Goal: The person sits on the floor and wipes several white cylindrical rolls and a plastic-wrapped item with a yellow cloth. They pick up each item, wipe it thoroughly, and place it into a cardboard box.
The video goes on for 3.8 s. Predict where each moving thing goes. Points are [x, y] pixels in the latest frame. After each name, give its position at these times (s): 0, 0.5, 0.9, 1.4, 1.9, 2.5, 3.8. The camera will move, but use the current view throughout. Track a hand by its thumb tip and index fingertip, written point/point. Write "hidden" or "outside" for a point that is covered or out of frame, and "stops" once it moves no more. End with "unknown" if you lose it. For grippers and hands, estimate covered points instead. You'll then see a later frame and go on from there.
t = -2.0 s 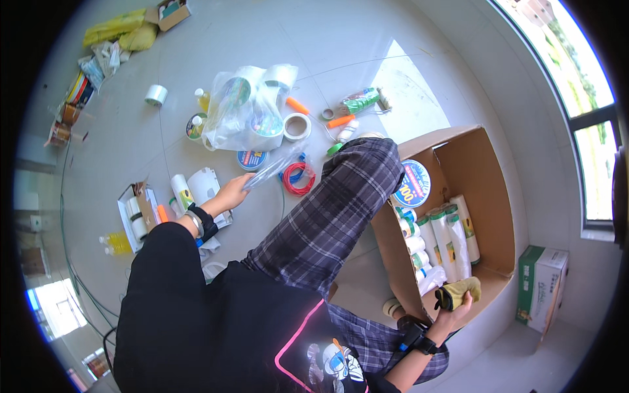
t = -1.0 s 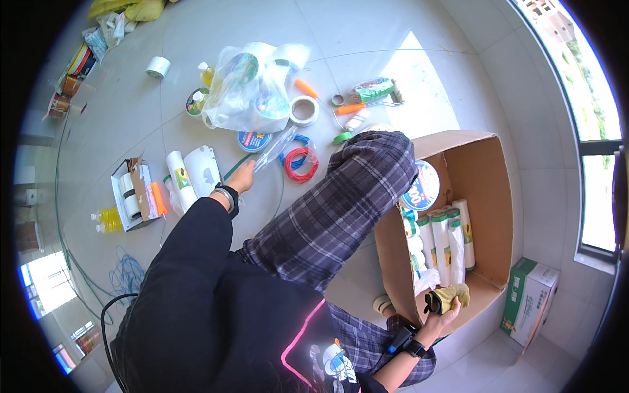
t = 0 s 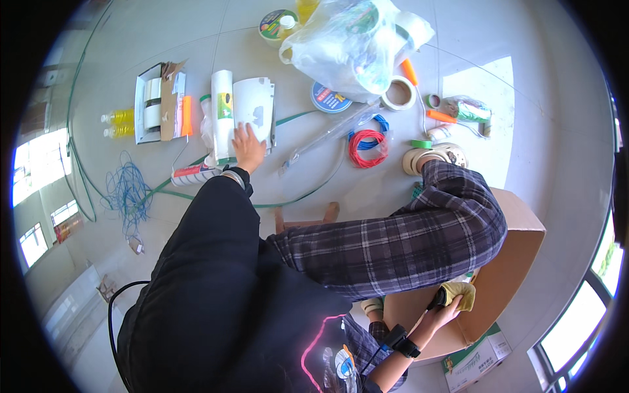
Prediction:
yellow cloth with black backing: [456, 295] [454, 293] [450, 291] [468, 323] [465, 372] [462, 354] [475, 319]
white roll with green-yellow label: [223, 113] [226, 114] [220, 116] [458, 65] outside [492, 386] [460, 349]
left hand: [261, 141]/[246, 124] [242, 149]/[215, 147] [232, 136]/[227, 135] [304, 114]/[297, 51] [479, 353]/[504, 332] [457, 326]/[479, 306] [451, 299]/[471, 292]
right hand: [461, 295]/[463, 289] [456, 292]/[461, 288] [454, 292]/[457, 286] [471, 329]/[478, 321] [467, 376]/[477, 369] [464, 358]/[472, 353] [470, 318]/[476, 319]

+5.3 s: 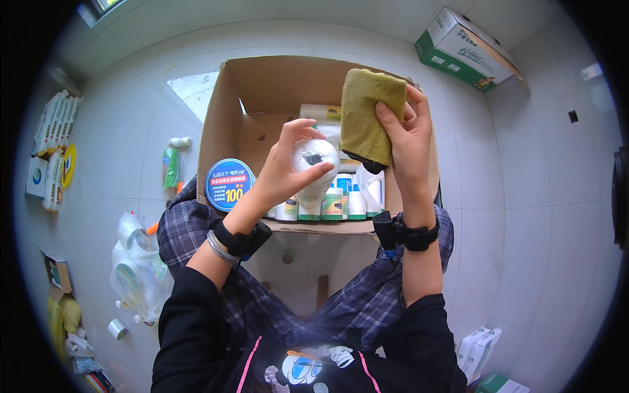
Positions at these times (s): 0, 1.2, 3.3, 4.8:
yellow cloth with black backing: [371, 118] [336, 137] [311, 156] [272, 151]
white roll with green-yellow label: [314, 167] [308, 170] [313, 188] [257, 148]
left hand: [330, 167]/[312, 122] [324, 170]/[317, 120] [332, 177]/[301, 120] [267, 141]/[261, 122]
right hand: [379, 106]/[392, 86] [350, 130]/[349, 115] [334, 166]/[320, 146] [277, 164]/[285, 122]

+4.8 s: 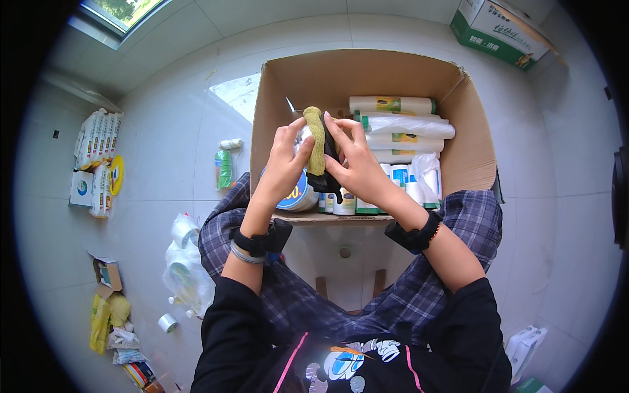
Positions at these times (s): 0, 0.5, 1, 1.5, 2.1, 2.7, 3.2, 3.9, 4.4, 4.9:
yellow cloth with black backing: [318, 147] [333, 157] [321, 154] [359, 137] [377, 117] [324, 125] [450, 90] [425, 108] [391, 129] [366, 148]
white roll with green-yellow label: [304, 145] [314, 155] [304, 152] [311, 143] [343, 125] [367, 105] [340, 88] [360, 88] [368, 89] [378, 86]
left hand: [312, 138]/[304, 120] [309, 141]/[299, 125] [313, 153]/[300, 128] [253, 135]/[245, 122] [267, 134]/[276, 133] [273, 123]/[296, 120] [251, 125]/[276, 116] [261, 122]/[292, 114] [267, 120]/[305, 112] [274, 121]/[319, 113]
right hand: [325, 160]/[328, 118] [342, 161]/[334, 131] [334, 155]/[324, 126] [374, 144]/[363, 120] [382, 136]/[378, 106] [336, 152]/[321, 130] [465, 90]/[465, 78] [435, 90]/[419, 80] [400, 101]/[383, 92] [369, 119]/[354, 112]

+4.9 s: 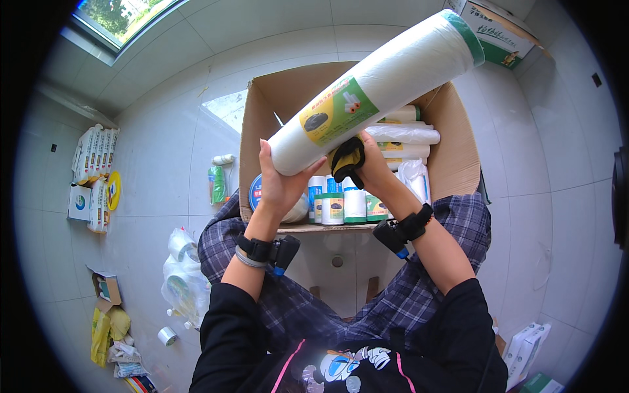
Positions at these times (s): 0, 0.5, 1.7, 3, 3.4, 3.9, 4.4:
yellow cloth with black backing: [347, 159] [329, 172] [371, 147] [345, 174] [347, 178] [388, 149] [331, 179]
white roll with green-yellow label: [356, 99] [356, 103] [351, 122] [330, 178] [329, 179] [329, 159] [315, 183]
left hand: [259, 138]/[302, 128] [262, 138]/[299, 128] [250, 140]/[268, 131] [319, 173]/[311, 158] [324, 174]/[317, 160] [268, 153]/[261, 138] [324, 187]/[327, 157]
right hand: [348, 131]/[335, 125] [324, 150]/[319, 143] [384, 119]/[373, 114] [356, 174]/[345, 155] [346, 196]/[345, 164] [395, 163]/[390, 143] [339, 197]/[334, 169]

